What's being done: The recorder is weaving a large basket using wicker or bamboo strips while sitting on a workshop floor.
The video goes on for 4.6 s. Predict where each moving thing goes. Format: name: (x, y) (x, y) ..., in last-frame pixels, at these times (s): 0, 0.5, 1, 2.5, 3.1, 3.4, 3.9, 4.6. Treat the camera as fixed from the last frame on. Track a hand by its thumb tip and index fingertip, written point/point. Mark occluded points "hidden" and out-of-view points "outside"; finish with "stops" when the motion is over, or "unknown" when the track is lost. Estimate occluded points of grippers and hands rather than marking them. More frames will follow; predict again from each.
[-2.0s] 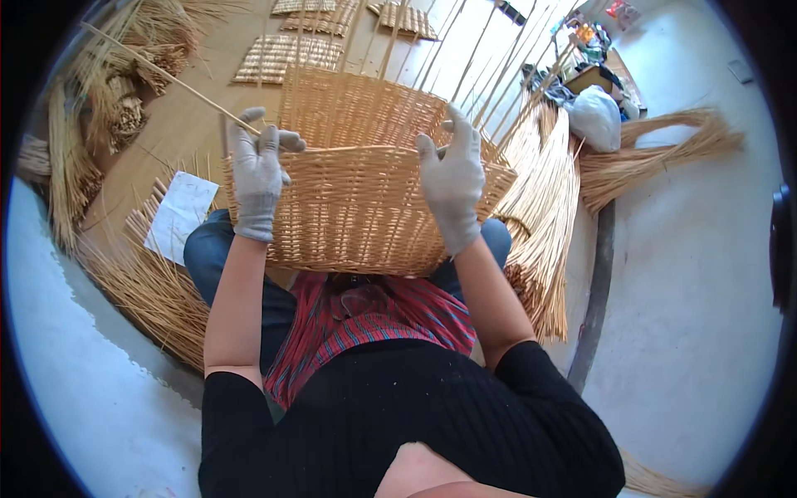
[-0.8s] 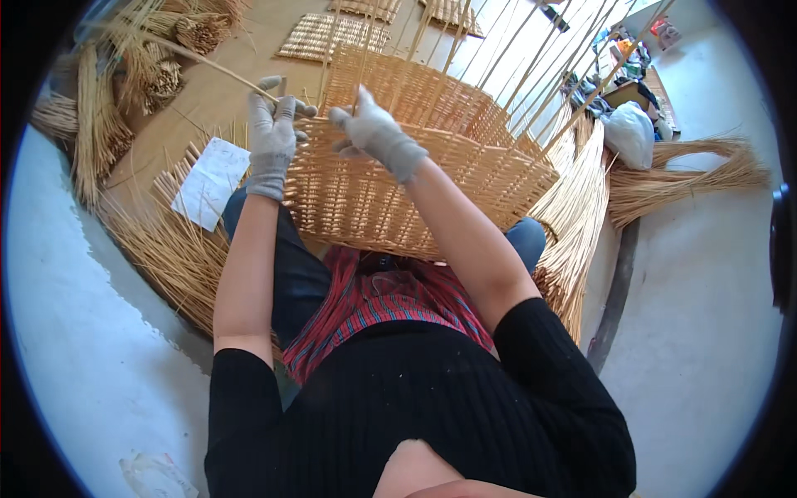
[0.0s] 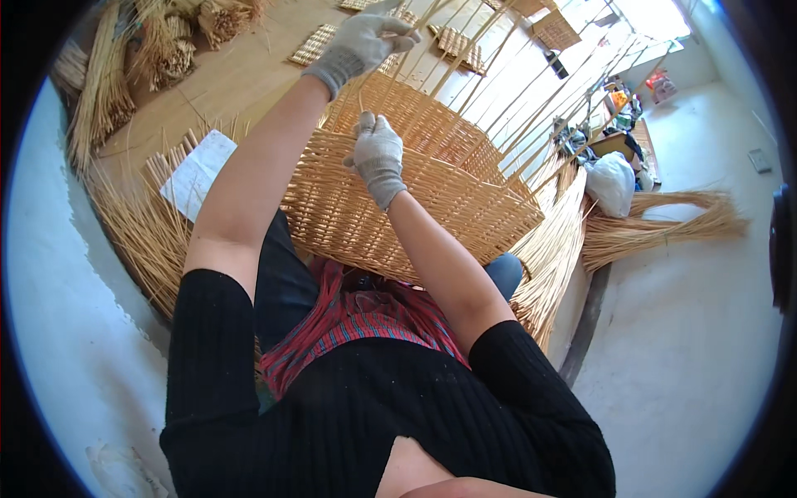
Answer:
large woven wicker basket: (411, 181) (401, 192) (388, 182) (400, 179) (408, 183) (411, 174) (401, 181) (407, 179)
long thin wicker strip: (380, 62) (340, 99) (199, 117) (325, 110) (369, 129) (250, 127) (285, 49) (432, 171)
left hand: (412, 45)/(415, 35) (325, 57)/(314, 36) (260, 109)/(266, 102) (322, 102)/(321, 97) (315, 102)/(318, 98) (272, 125)/(290, 112) (288, 110)/(296, 116) (312, 136)/(315, 127)
right hand: (365, 113)/(361, 134) (346, 127)/(356, 134) (321, 137)/(334, 108) (324, 134)/(347, 103) (397, 106)/(373, 113) (226, 109)/(229, 108) (275, 28)/(272, 21) (434, 168)/(426, 163)

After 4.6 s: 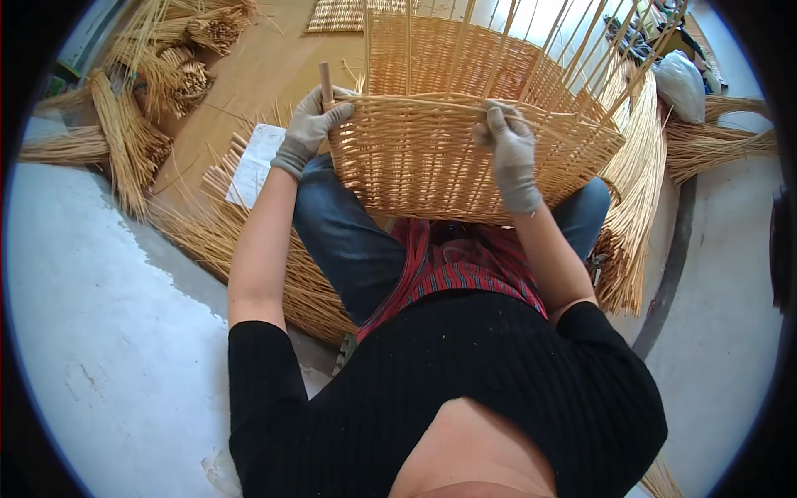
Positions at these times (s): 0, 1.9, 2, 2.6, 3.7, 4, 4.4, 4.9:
large woven wicker basket: (467, 124) (501, 132) (507, 134) (516, 142) (510, 150) (518, 147) (516, 143) (538, 146)
long thin wicker strip: (492, 110) (598, 140) (628, 156) (644, 175) (654, 160) (617, 108) (596, 72) (591, 92)
left hand: (351, 107)/(350, 97) (464, 83)/(445, 68) (473, 85)/(453, 52) (558, 129)/(585, 110) (570, 133)/(580, 117) (580, 125)/(573, 118) (566, 125)/(556, 108) (591, 150)/(592, 123)
right hand: (492, 105)/(483, 102) (572, 99)/(582, 87) (574, 115)/(580, 107) (606, 151)/(609, 142) (600, 132)/(604, 130) (614, 112)/(639, 96) (584, 85)/(584, 62) (606, 158)/(595, 149)

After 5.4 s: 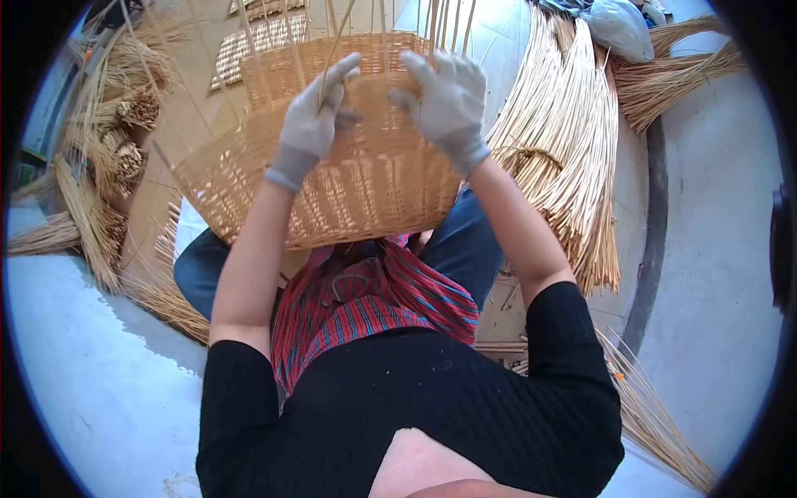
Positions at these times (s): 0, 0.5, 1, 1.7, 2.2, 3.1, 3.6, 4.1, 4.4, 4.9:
large woven wicker basket: (330, 149) (335, 119) (317, 126) (328, 107) (322, 103) (323, 101) (331, 95) (323, 86) (324, 95) (324, 133)
long thin wicker strip: (336, 37) hidden hidden hidden hidden (301, 87) (304, 63) (310, 53) (309, 55) (110, 199)
blue tape measure: hidden (364, 243) (364, 243) hidden hidden (415, 126) (420, 208) (417, 216) (394, 217) (391, 228)
left hand: (340, 89)/(355, 60) (343, 6)/outside (214, 164)/(204, 145) (210, 189)/(197, 173) (275, 190)/(283, 184) (312, 158)/(299, 133) (305, 113)/(290, 92) (309, 119)/(294, 95) (306, 140)/(295, 120) (185, 192)/(183, 179)
right hand: (394, 95)/(409, 57) outside (333, 258)/(330, 255) (350, 247)/(353, 245) (316, 205)/(319, 215) (406, 93)/(397, 115) (417, 177)/(411, 195) (408, 200)/(406, 207) (394, 188)/(387, 197) (403, 203)/(391, 210)

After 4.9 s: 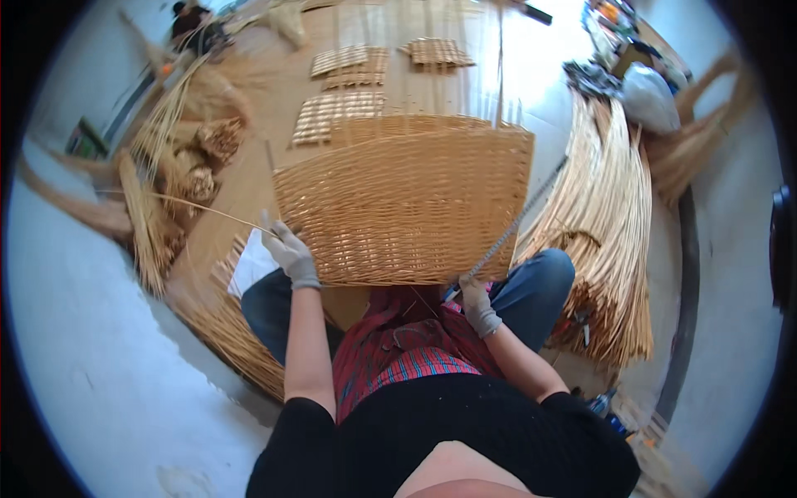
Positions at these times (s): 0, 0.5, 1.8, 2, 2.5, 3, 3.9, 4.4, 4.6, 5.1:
large woven wicker basket: (405, 202) (414, 209) (413, 222) (415, 219) (410, 220) (412, 222) (405, 213) (405, 212) (410, 214) (417, 221)
long thin wicker strip: (199, 205) (226, 191) (496, 194) (532, 185) (531, 161) (565, 207) (577, 309) (590, 266) (532, 254) hidden
blue tape measure: (450, 294) (451, 306) (503, 371) (503, 371) (503, 371) (503, 371) (503, 371) (503, 371) (503, 371) hidden
left hand: (275, 224)/(273, 213) (281, 244)/(291, 239) (359, 244)/(358, 236) (386, 236)/(394, 199) (387, 228)/(394, 188) (450, 212)/(470, 187) (512, 192)/(512, 188) (497, 195)/(505, 190) (493, 224)/(515, 197) (208, 326)/(210, 316)
right hand: (462, 273)/(451, 278) (459, 286)/(447, 289) (516, 185)/(506, 181) (488, 187)/(482, 186) (499, 176)/(500, 164) (544, 204)/(547, 196) (506, 243)/(507, 230) (523, 254)/(506, 251) (503, 261)/(486, 267) (385, 364)/(392, 359)

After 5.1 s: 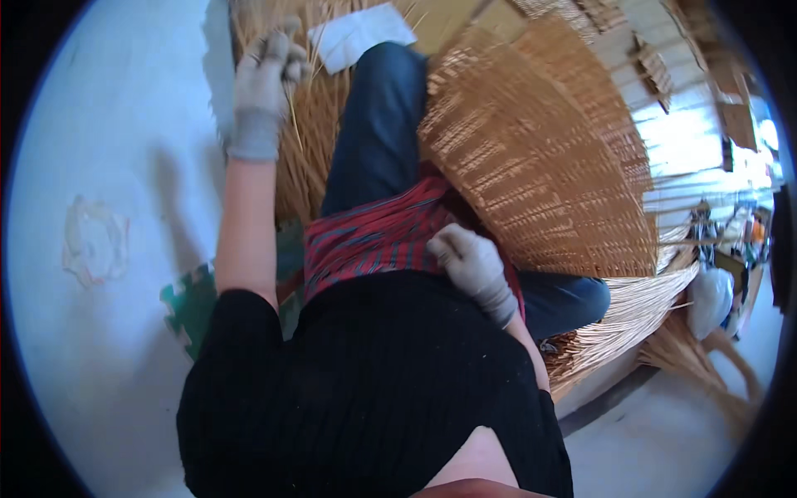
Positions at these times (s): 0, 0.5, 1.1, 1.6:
left hand: (282, 43)/(295, 34) (293, 169)/(293, 163) (325, 167)/(323, 166) (284, 169)/(283, 160)
right hand: (434, 245)/(440, 245) (479, 256)/(483, 255) stops

